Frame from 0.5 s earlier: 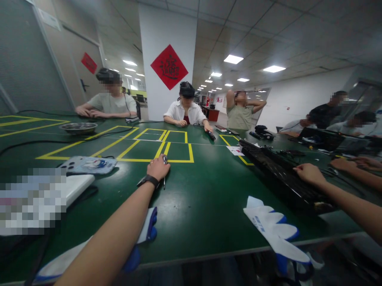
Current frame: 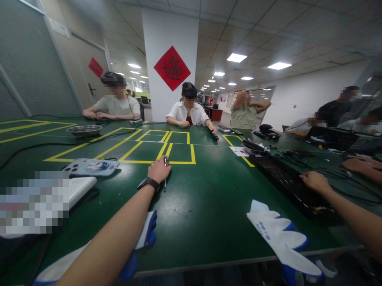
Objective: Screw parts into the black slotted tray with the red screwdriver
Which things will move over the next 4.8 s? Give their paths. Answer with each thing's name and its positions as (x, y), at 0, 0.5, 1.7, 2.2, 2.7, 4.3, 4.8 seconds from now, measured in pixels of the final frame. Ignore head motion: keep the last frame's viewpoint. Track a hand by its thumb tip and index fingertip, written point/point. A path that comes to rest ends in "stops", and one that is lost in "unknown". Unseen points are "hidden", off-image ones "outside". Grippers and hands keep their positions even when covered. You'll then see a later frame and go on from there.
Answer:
right hand: (300, 179)/(302, 181) (314, 200)/(318, 201) unknown

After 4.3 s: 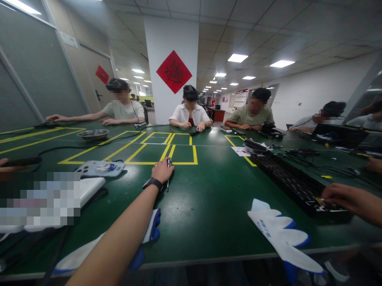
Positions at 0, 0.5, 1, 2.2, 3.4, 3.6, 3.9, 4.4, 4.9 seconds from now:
red and black screwdriver: (169, 168) (168, 168) (169, 169) (170, 168) (169, 169) (169, 169) (169, 167) (174, 168) (182, 142)
black slotted tray: (294, 183) (294, 183) (294, 183) (295, 181) (204, 177) stops
left hand: (173, 166)/(169, 159) (172, 166)/(169, 159) (173, 166)/(169, 159) (174, 166)/(170, 159) (173, 166)/(169, 159) (173, 166)/(169, 159) (174, 163)/(169, 162) (177, 168)/(171, 164) (186, 146)/(181, 142)

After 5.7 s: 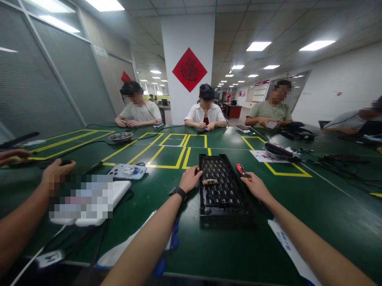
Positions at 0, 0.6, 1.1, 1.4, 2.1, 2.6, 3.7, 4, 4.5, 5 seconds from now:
red and black screwdriver: (244, 174) (239, 171) (250, 169) stops
black slotted tray: (220, 186) (222, 187) (221, 186) (221, 186) (221, 186) (221, 186) (217, 179) stops
small tan circuit board: (209, 182) (211, 182) (212, 183) (213, 182) (219, 181) (220, 185) (219, 192) (212, 199) stops
left hand: (202, 171)/(199, 166) (208, 178)/(203, 165) (208, 180)/(208, 180) (210, 182)/(207, 179) (216, 184)/(216, 181) (222, 188)/(222, 184) (203, 175)/(201, 164) stops
right hand: (243, 177)/(243, 175) (241, 179)/(240, 174) (242, 178)/(240, 177) (242, 177)/(239, 176) (224, 183)/(220, 172) (225, 184)/(224, 184) (225, 191)/(225, 191) (220, 198)/(219, 197) stops

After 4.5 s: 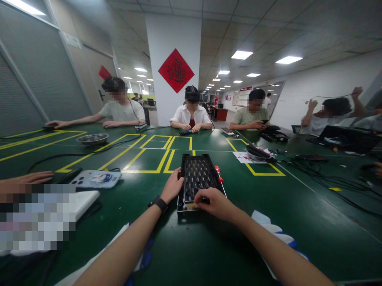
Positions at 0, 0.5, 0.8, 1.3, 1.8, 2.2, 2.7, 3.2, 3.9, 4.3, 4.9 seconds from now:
right hand: (198, 206)/(196, 204) (198, 205)/(196, 204) (198, 205)/(195, 203) (198, 206)/(195, 202) (197, 206)/(195, 200) (198, 206)/(194, 197) (197, 206)/(194, 197) (197, 206)/(195, 199) stops

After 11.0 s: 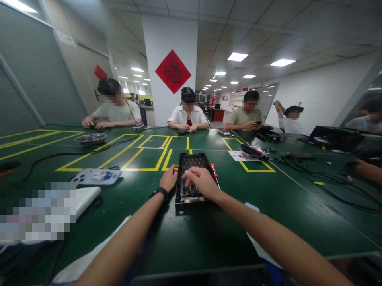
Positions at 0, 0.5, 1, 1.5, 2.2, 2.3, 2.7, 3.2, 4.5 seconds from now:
red and black screwdriver: (215, 174) (215, 174) (215, 174) (215, 174) (215, 169) (214, 167) (213, 155) (206, 160) (199, 165)
left hand: (177, 171)/(180, 167) (177, 170)/(179, 166) (177, 170)/(179, 166) (177, 170)/(179, 166) (180, 169)/(180, 166) (181, 170)/(179, 166) (180, 175)/(182, 169) (192, 181)/(192, 188) (190, 187)/(191, 190)
right hand: (188, 174)/(183, 180) (191, 187)/(191, 185) (184, 194)/(184, 194) (185, 198)/(184, 199) (214, 176)/(219, 178) unknown

